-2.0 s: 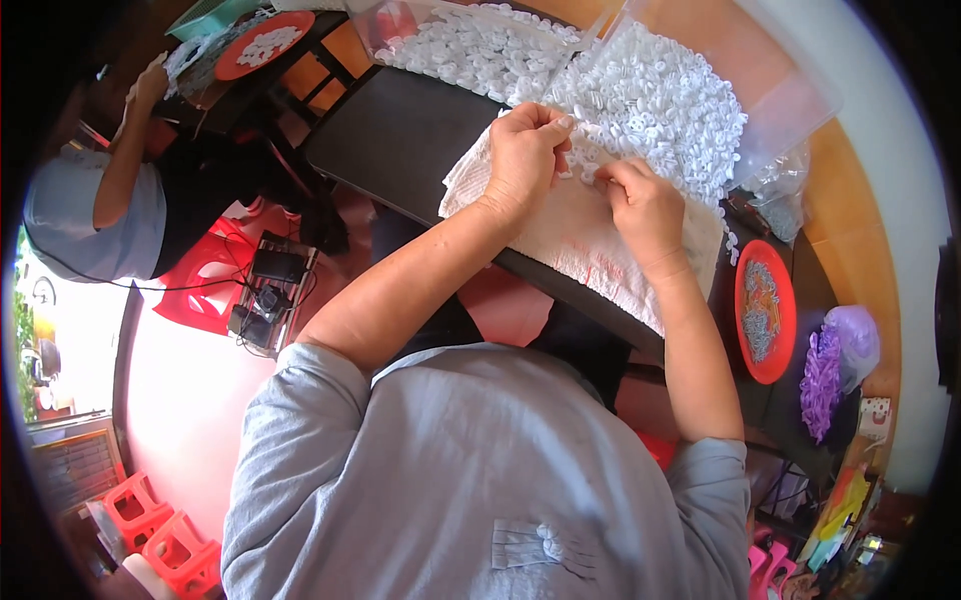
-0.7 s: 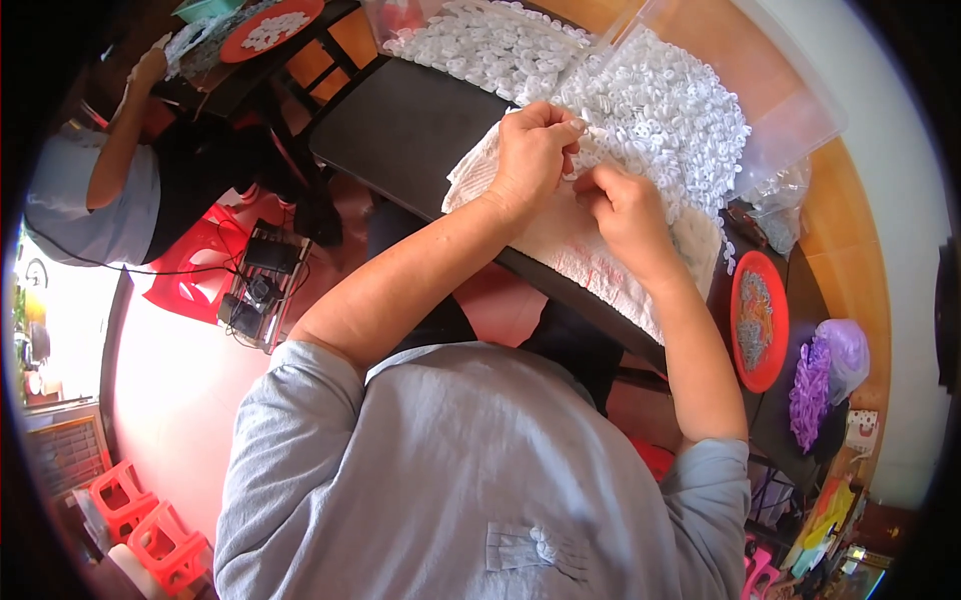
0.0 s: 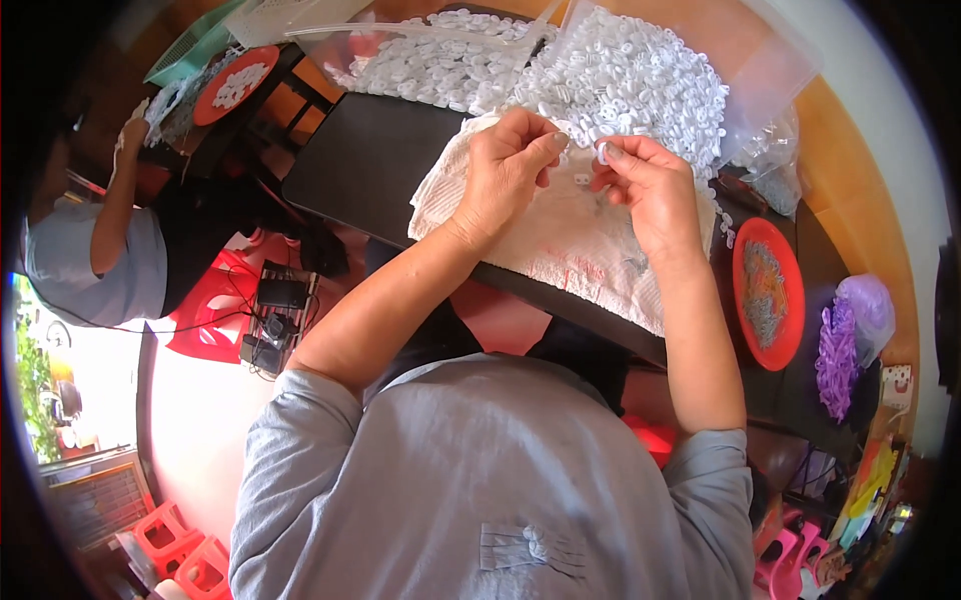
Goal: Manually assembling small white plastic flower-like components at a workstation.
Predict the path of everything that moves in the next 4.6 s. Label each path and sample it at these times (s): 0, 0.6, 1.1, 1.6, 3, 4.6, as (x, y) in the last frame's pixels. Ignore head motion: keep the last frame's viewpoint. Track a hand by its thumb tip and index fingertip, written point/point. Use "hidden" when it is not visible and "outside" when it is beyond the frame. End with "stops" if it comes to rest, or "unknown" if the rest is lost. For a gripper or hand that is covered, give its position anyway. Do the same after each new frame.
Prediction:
small white plastic piece: (566, 139) (574, 149) (577, 153) (578, 149) (588, 183) hidden
small white plastic piece: (602, 151) (593, 150) (585, 149) (587, 146) (592, 176) hidden
left hand: (563, 137)/(560, 143) (572, 147)/(567, 152) (579, 155)/(575, 160) (570, 148)/(566, 155) (605, 203)/(596, 167) outside
right hand: (610, 149)/(601, 145) (602, 149)/(592, 146) (594, 151)/(584, 148) (597, 146)/(585, 151) (604, 164)/(592, 179) (637, 135)/(624, 153)

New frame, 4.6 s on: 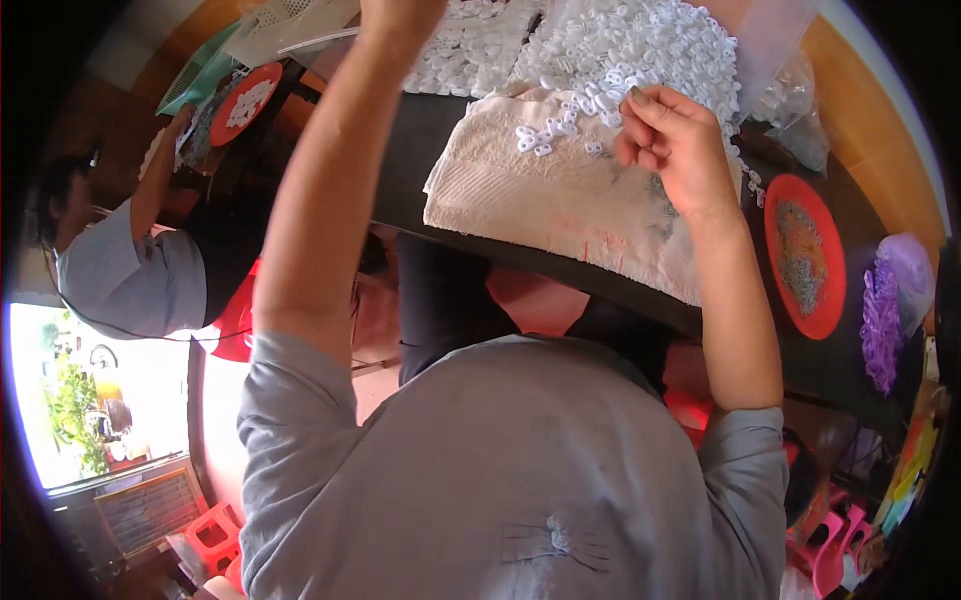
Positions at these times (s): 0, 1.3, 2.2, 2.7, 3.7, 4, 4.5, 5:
small white plastic piece: hidden hidden hidden hidden hidden (608, 128) (595, 120) (580, 119)
small bunch of metal pins: (632, 93) (605, 131) (616, 115) (598, 125) (622, 107) (615, 116) (609, 113) (594, 119)
left hand: outside (588, 131)/(594, 136) (612, 195)/(611, 192) (583, 119)/(596, 123) (581, 145)/(581, 140) (604, 133)/(603, 140) (596, 118)/(591, 123) (572, 120)/(576, 125)
right hand: (636, 95)/(627, 115) (616, 131)/(607, 122) (629, 120)/(619, 106) (617, 130)/(603, 117) (627, 111)/(626, 108) (621, 117)/(619, 109) (613, 111)/(611, 108) (602, 125)/(600, 123)

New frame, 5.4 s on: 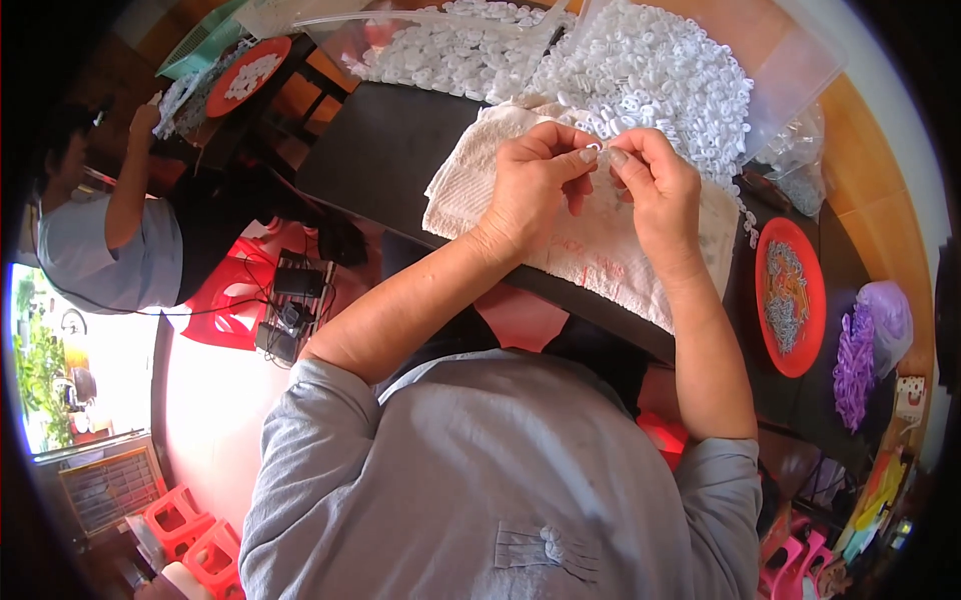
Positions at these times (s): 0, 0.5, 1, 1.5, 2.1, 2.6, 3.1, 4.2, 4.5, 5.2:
small white plastic piece: (595, 147) (591, 157) (551, 128) (517, 128) (519, 134) (523, 136) (526, 138) (522, 140) (523, 142) (593, 162)
small white plastic piece: hidden hidden hidden hidden hidden (564, 203) (564, 203) (564, 203) (579, 190) (614, 161)
left hand: (592, 152)/(594, 150) (589, 159)/(590, 154) (548, 130)/(548, 128) (516, 133)/(517, 135) (520, 135)/(519, 134) (523, 136)/(524, 137) (525, 142)/(525, 141) (522, 144)/(522, 141) (522, 146)/(521, 142) (585, 165)/(583, 168)
right hand: (616, 153)/(615, 150) (605, 157)/(604, 158) (612, 147)/(607, 141) (603, 157)/(594, 147) (594, 153)/(586, 150) (616, 158)/(617, 158) (589, 184)/(587, 179) (608, 193)/(613, 190) (580, 219)/(582, 212) (618, 157)/(609, 160)

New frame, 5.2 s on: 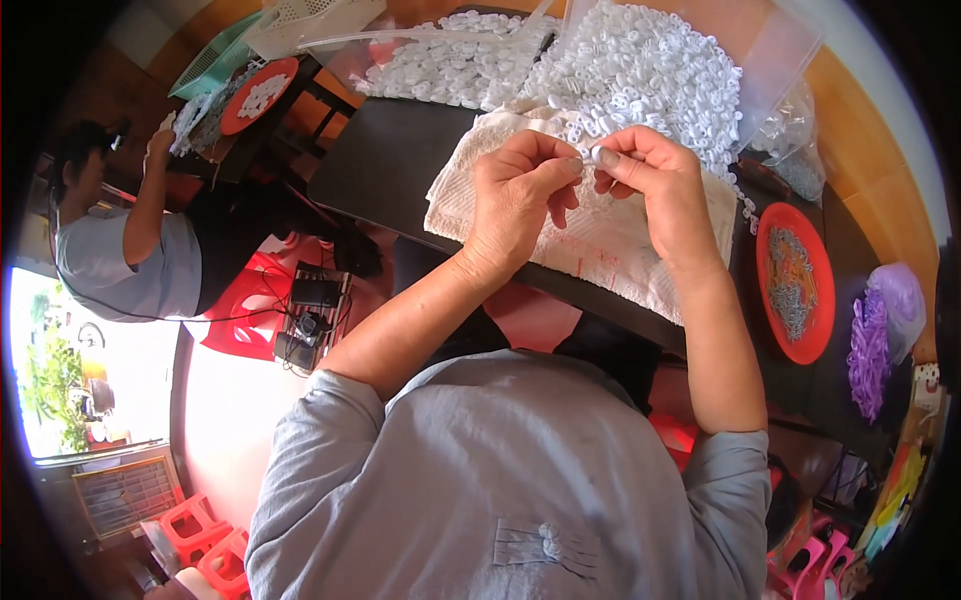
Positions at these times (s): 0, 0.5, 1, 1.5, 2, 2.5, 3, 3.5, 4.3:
small white plastic piece: (581, 157) (582, 150) (584, 155) (584, 159) (582, 160) (585, 167) (578, 183) (584, 195) (573, 188)
small white plastic piece: (596, 153) (605, 149) (594, 152) (590, 155) (584, 155) (585, 160) (576, 176) (588, 185) (574, 186)
left hand: (574, 161)/(573, 164) (575, 153)/(576, 154) (575, 159)/(576, 158) (577, 163)/(576, 160) (573, 160)/(569, 162) (587, 169)/(584, 157) (591, 202)/(582, 168) (603, 218)/(587, 181) (596, 208)/(565, 188)
right hand: (605, 151)/(598, 155) (612, 147)/(604, 151) (604, 153)/(599, 158) (601, 156)/(598, 162) (600, 152)/(592, 163) (602, 155)/(593, 167) (595, 165)/(581, 188) (597, 175)/(594, 198) (589, 177)/(582, 202)

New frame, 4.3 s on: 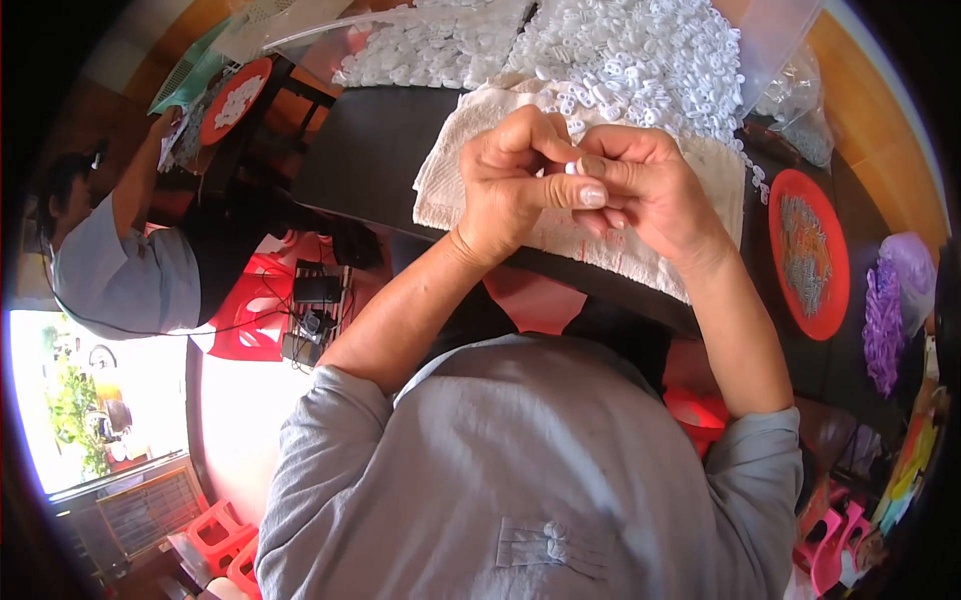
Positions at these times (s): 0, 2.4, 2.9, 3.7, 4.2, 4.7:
small bunch of metal pins: hidden hidden (602, 132) (584, 138) (574, 145) (581, 128)
left hand: (599, 188)/(564, 168) outside (533, 137)/(535, 128) (572, 147)/(566, 151) (561, 136)/(562, 153) (550, 164)/(541, 158)
right hand: (589, 154)/(584, 182) (607, 141)/(600, 144) (608, 137)/(611, 131) (601, 150)/(587, 137) (592, 151)/(582, 135) (597, 137)/(592, 128)

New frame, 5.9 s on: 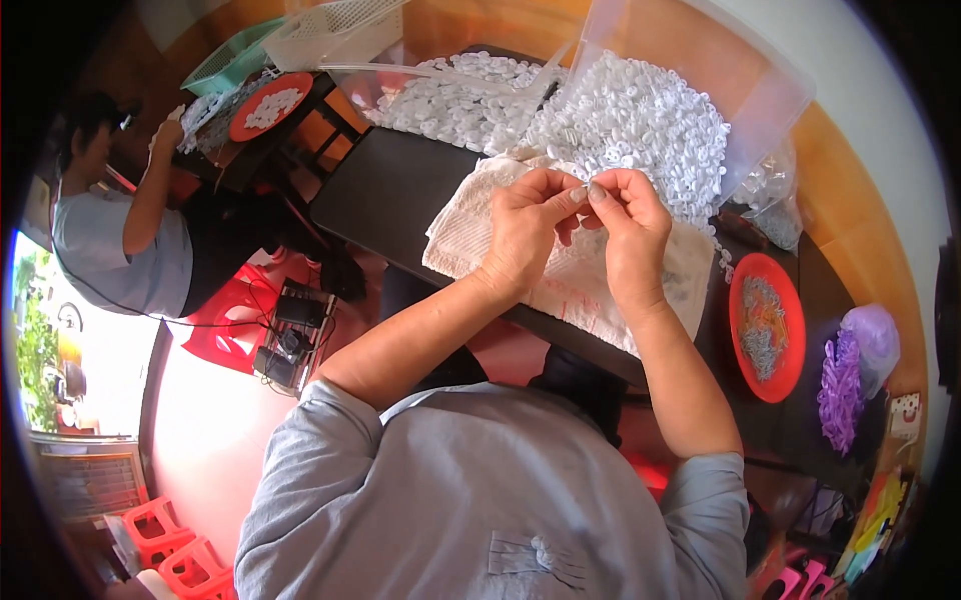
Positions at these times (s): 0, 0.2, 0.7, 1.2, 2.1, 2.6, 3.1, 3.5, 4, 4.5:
small white plastic piece: (586, 189) (578, 188) (572, 193) stops
small bunch of metal pins: (593, 186) (585, 188) (581, 194) stops
left hand: (585, 193)/(581, 195) (570, 184)/(570, 189) (565, 194)/(565, 194) (563, 195)/(562, 195) (566, 198)/(562, 198) stops
right hand: (595, 188)/(592, 184) (590, 188)/(589, 186) (595, 203)/(589, 192) (596, 203)/(586, 192) (587, 201)/(583, 196) (593, 203)/(589, 194) (596, 206)/(590, 196) (586, 206)/(578, 200) (585, 196)/(583, 196) (578, 200)/(574, 203)

